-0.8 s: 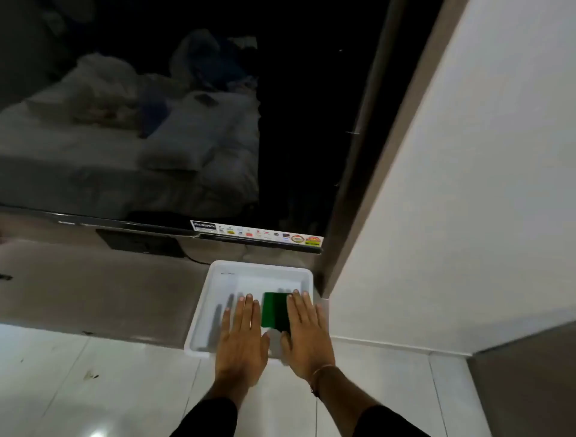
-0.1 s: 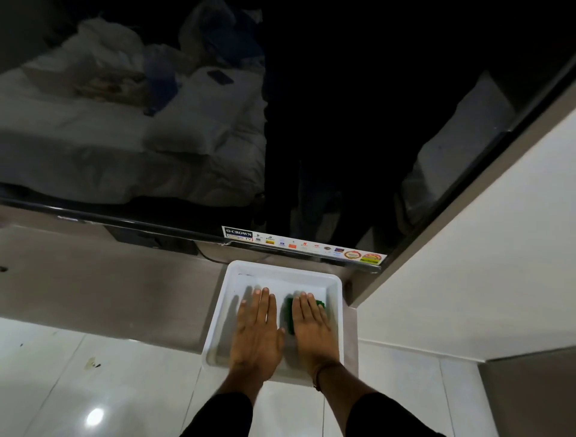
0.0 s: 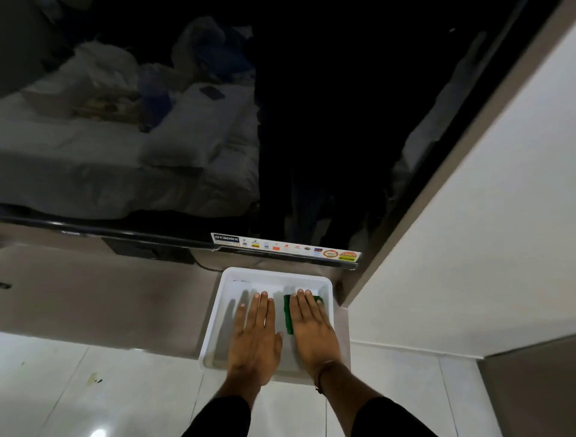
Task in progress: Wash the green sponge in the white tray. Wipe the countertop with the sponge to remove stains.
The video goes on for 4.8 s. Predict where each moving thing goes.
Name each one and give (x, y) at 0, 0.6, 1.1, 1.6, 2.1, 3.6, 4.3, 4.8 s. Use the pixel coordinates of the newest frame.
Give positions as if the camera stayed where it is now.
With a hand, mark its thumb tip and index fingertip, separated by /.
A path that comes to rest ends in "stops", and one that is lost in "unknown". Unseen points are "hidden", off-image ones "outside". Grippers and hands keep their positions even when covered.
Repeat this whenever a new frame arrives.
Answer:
green sponge: (300, 314) outside outside outside outside outside outside outside
left hand: (283, 327)/(267, 295) outside/(569, 395) outside outside outside outside outside outside
right hand: (292, 323)/(298, 291) outside outside outside outside outside outside outside

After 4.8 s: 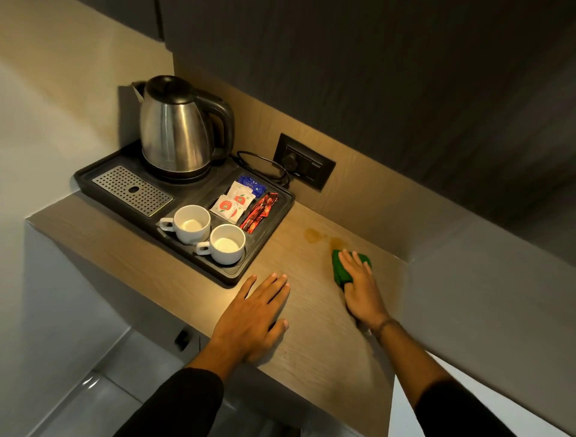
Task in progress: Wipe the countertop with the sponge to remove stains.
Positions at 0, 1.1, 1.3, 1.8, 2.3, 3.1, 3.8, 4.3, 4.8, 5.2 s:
green sponge: (350, 268) (329, 282) (350, 256) (345, 291) (334, 337) (335, 323) (320, 320) (326, 329) outside outside
left hand: (288, 317)/(288, 282) (287, 316)/(287, 282) (287, 317)/(287, 283) (287, 317)/(286, 283) (287, 317)/(286, 282) (284, 314)/(285, 279) (286, 319)/(286, 283) (277, 332)/(276, 293) outside unknown
right hand: (354, 288)/(342, 254) (342, 303)/(325, 268) (351, 269)/(341, 239) (356, 313)/(336, 277) (352, 358)/(333, 319) (331, 361)/(325, 314) (320, 346)/(314, 300) (322, 358)/(319, 314) outside outside

